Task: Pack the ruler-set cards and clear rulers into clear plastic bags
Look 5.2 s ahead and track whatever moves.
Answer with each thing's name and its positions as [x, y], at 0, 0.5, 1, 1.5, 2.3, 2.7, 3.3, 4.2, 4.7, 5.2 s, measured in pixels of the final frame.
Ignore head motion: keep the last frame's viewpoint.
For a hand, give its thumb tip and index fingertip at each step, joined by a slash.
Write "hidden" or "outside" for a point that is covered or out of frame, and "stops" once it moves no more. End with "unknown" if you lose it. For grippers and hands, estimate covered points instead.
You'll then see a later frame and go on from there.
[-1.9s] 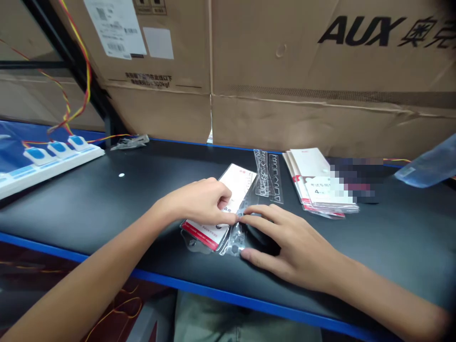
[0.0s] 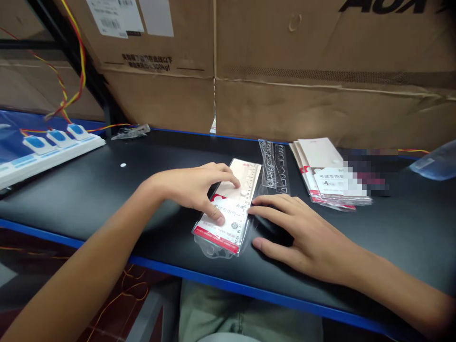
clear bag with red-striped card: [229, 207] [230, 208] [231, 208] [238, 210] [258, 226] [257, 225] [224, 179] [222, 155] [226, 151] [226, 151]
clear stencil ruler: [242, 207] [243, 207] [244, 207] [241, 209] [254, 225] [254, 225] [226, 180] [223, 157] hidden hidden
clear bag with brown-striped card: [330, 170] [330, 170] [330, 170] [330, 170] [330, 170] [330, 170] [330, 170] [327, 165] [337, 150] [269, 198]
left hand: [223, 223]/[240, 187] [231, 225]/[246, 185] [209, 223]/[231, 177] [218, 229]/[231, 186] [250, 236]/[260, 205] [249, 237]/[258, 209] [213, 181]/[228, 171] [213, 158]/[226, 148] [262, 163]/[264, 156] [279, 172]/[276, 166]
right hand: [260, 242]/[248, 214] [261, 243]/[246, 206] [261, 251]/[245, 205] [268, 230]/[258, 200] [272, 214]/[255, 204] [272, 218]/[262, 218] [300, 187]/[283, 181] [327, 174]/[320, 168] [364, 149]/[350, 145] [293, 202]/[281, 182]

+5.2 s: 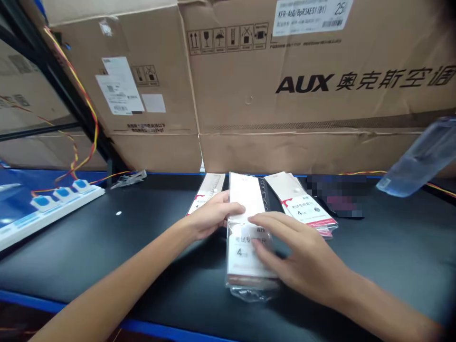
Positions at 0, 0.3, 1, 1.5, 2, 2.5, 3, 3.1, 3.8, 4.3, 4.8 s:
clear bag with brown-striped card: [248, 236] [247, 245] [225, 254] [226, 249] [220, 257] [224, 260] [226, 262] [228, 262] [232, 265] [232, 265] [220, 273]
clear stencil ruler: [251, 197] [251, 197] [251, 197] [251, 197] [251, 197] [253, 197] [254, 195] [256, 195] [307, 264] [269, 225] [265, 232]
left hand: [251, 212]/[251, 205] [248, 224]/[251, 213] [247, 253]/[240, 231] [241, 255]/[249, 228] [240, 249]/[238, 238] [236, 248]/[253, 246] [240, 258]/[253, 246] [242, 255]/[254, 244] [247, 253]/[248, 245] [242, 251]/[241, 248] [232, 271]/[235, 261]
right hand: [262, 241]/[248, 224] [267, 230]/[258, 221] [259, 245]/[249, 246] [258, 245]/[248, 245] [267, 209]/[262, 203] [263, 215]/[263, 192] [270, 212]/[266, 196] [276, 208]/[269, 198] [278, 210]/[280, 211] [292, 194]/[293, 192] [283, 197]/[285, 188]

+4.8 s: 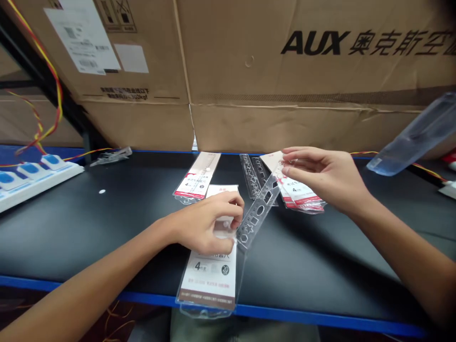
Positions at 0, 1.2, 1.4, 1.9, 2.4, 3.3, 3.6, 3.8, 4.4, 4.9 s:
clear bag with brown-striped card: [214, 246] [215, 256] [217, 256] [223, 258] [225, 259] [231, 271] [226, 275] [227, 276] [229, 279] [230, 282]
clear stencil ruler: [259, 208] [254, 221] [252, 229] [249, 248] [245, 253] [250, 265] [245, 269] [244, 270] [241, 276] [237, 277]
left hand: [227, 244]/[230, 235] [231, 250]/[235, 242] [232, 250]/[237, 243] [238, 250]/[240, 240] [241, 251]/[243, 242] [232, 197]/[234, 193] [230, 197]/[230, 200] [230, 196]/[230, 199] [233, 197]/[233, 201] [241, 198]/[243, 202]
right hand: [282, 171]/[283, 163] [267, 181]/[269, 173] [263, 186]/[264, 174] [252, 205]/[251, 180] [248, 219]/[245, 185] [252, 230]/[241, 194] [248, 235]/[238, 198] [249, 235]/[238, 195] [246, 238]/[240, 193] [245, 222]/[240, 196]

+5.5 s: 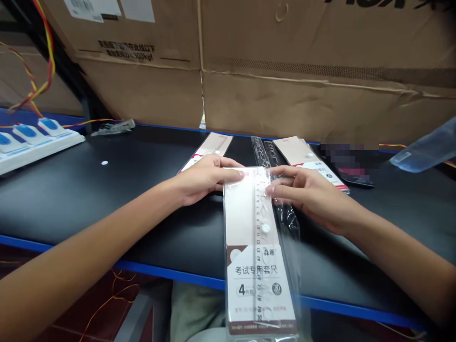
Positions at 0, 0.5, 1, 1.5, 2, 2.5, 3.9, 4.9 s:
clear bag with brown-striped card: [254, 247] [259, 249] [257, 245] [267, 221] [261, 202] [258, 195] [210, 155] [211, 150]
clear stencil ruler: [266, 247] [265, 249] [258, 246] [268, 222] [261, 202] [258, 195] [211, 155] hidden
clear bag with red-striped card: [308, 162] [308, 162] [308, 162] [308, 162] [308, 162] [308, 162] hidden [280, 168]
left hand: [252, 177]/[252, 174] [257, 180]/[257, 176] [253, 179]/[252, 176] [251, 156]/[250, 157] [269, 193]/[268, 184] [264, 182]/[261, 175] [206, 153]/[198, 152] [244, 151]/[238, 150]
right hand: [267, 191]/[264, 176] [263, 199]/[267, 186] [276, 192]/[259, 178] [273, 204]/[261, 188] [271, 192]/[267, 175] [269, 182]/[264, 170] unknown

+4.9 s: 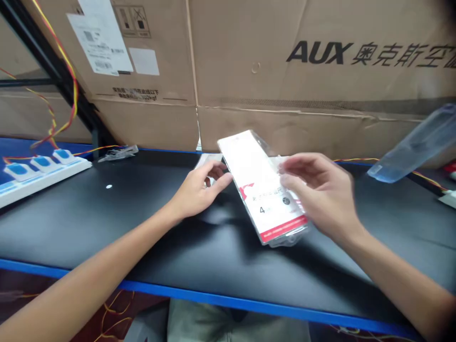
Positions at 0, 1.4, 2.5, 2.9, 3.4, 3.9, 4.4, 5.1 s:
clear bag with red-striped card: [262, 188] [238, 243] [233, 241] [231, 232] [235, 236] [234, 238] [229, 232] [234, 238]
clear stencil ruler: [252, 176] [252, 176] [266, 163] [251, 179] [248, 183] [243, 196] [247, 220] [248, 230]
left hand: [231, 176]/[228, 173] [235, 227]/[253, 228] [241, 226]/[248, 222] [238, 218]/[238, 217] [236, 218]/[238, 218] [235, 218]/[238, 217] [235, 219]/[241, 218] [243, 228]/[247, 226]
right hand: [284, 177]/[287, 167] [267, 200]/[261, 197] [283, 177]/[279, 166] [260, 208]/[263, 204] [255, 212]/[254, 207] [255, 222]/[249, 211] [256, 247]/[242, 198] [259, 223]/[247, 211]

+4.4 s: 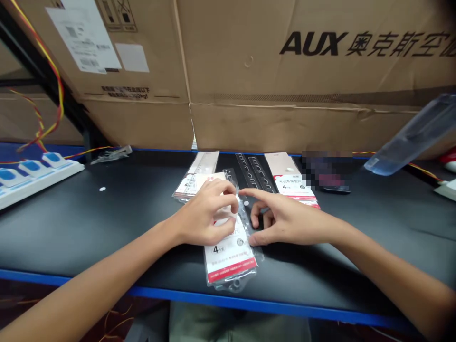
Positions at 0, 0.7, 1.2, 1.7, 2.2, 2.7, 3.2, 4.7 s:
clear bag with red-striped card: [224, 232] [229, 237] [226, 240] [240, 236] [248, 230] [248, 231] [248, 231] [222, 194]
clear stencil ruler: [243, 219] [244, 229] [239, 235] [249, 232] [251, 229] [251, 230] [251, 230] [227, 193]
left hand: [231, 218]/[237, 217] [239, 227]/[243, 225] [249, 231]/[235, 228] [242, 222]/[241, 212] [238, 220]/[244, 204] [237, 219]/[245, 212] [239, 220]/[245, 215] [227, 197]/[230, 189]
right hand: [252, 246]/[238, 196] [255, 221]/[243, 209] [254, 224]/[242, 212] [257, 209]/[246, 191] [252, 207]/[244, 211] [252, 213]/[240, 216] [253, 216]/[244, 220] [275, 183]/[273, 173]

